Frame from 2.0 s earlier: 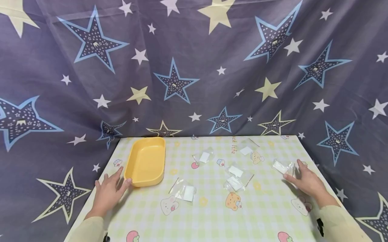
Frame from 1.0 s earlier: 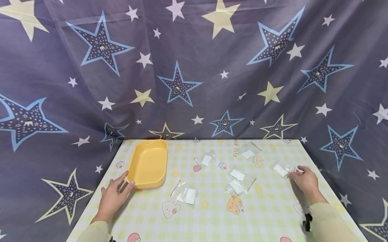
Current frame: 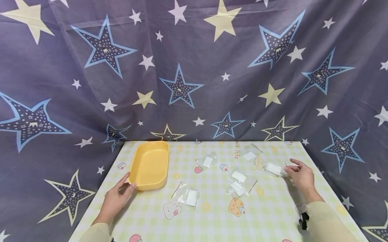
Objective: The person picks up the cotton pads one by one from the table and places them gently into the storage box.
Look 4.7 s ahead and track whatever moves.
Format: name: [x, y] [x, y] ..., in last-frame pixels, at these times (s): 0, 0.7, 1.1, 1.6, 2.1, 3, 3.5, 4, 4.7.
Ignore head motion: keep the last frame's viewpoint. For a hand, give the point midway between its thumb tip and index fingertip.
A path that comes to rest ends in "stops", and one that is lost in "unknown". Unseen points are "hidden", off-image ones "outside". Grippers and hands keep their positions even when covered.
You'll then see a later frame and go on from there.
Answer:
cotton pad in clear plastic bag: [275, 169] [254, 160] [234, 159] [208, 159] [179, 161] [153, 171] stops
right hand: [282, 163] [261, 153] [240, 149] [214, 149] [185, 151] [159, 161] [164, 161] [170, 169] [171, 188]

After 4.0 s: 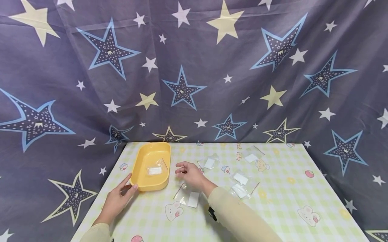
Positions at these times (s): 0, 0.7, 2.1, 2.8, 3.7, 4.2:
cotton pad in clear plastic bag: [191, 198] [191, 198] [191, 201] [193, 176] [195, 169] [169, 162]
right hand: [171, 170] [172, 189] [179, 184] [195, 165] [189, 158] [164, 155]

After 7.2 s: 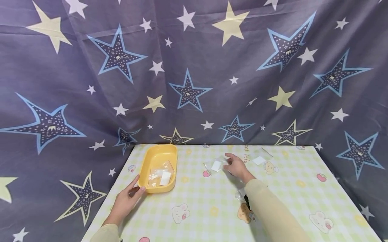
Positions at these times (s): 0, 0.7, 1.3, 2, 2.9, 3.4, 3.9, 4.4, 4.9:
cotton pad in clear plastic bag: [216, 165] [216, 165] [216, 166] [216, 166] [211, 161] [197, 155] [180, 154] [166, 159] [163, 163]
right hand: [219, 159] [217, 162] [218, 164] [219, 163] [212, 155] [198, 149] [182, 148] [169, 155] [166, 161]

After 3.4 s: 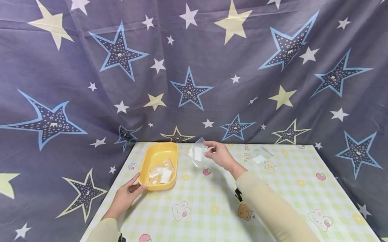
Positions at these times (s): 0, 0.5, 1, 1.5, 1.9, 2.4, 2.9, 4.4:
cotton pad in clear plastic bag: [198, 153] [181, 152] [167, 157] [164, 161] stops
right hand: [199, 148] [183, 146] [170, 153] [167, 159] [167, 163] [167, 165] [170, 163] [246, 183]

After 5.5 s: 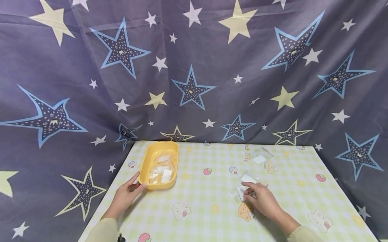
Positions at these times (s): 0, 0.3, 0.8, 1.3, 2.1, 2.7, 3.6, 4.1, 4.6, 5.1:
cotton pad in clear plastic bag: [241, 193] [237, 193] [232, 193] [216, 182] [178, 165] [162, 172] stops
right hand: [238, 189] [233, 189] [227, 187] [213, 175] [174, 160] [162, 166] [164, 169] [172, 171] [216, 169] [250, 176]

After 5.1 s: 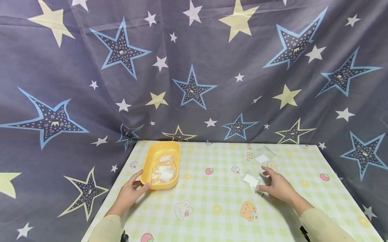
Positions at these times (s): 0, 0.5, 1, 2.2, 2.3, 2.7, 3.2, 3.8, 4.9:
cotton pad in clear plastic bag: [252, 181] [252, 181] [251, 182] [250, 184] [250, 183] [244, 179] [224, 173] [202, 167] [175, 160]
right hand: [253, 176] [253, 180] [253, 180] [253, 178] [252, 178] [247, 174] [227, 167] [207, 161] [179, 153]

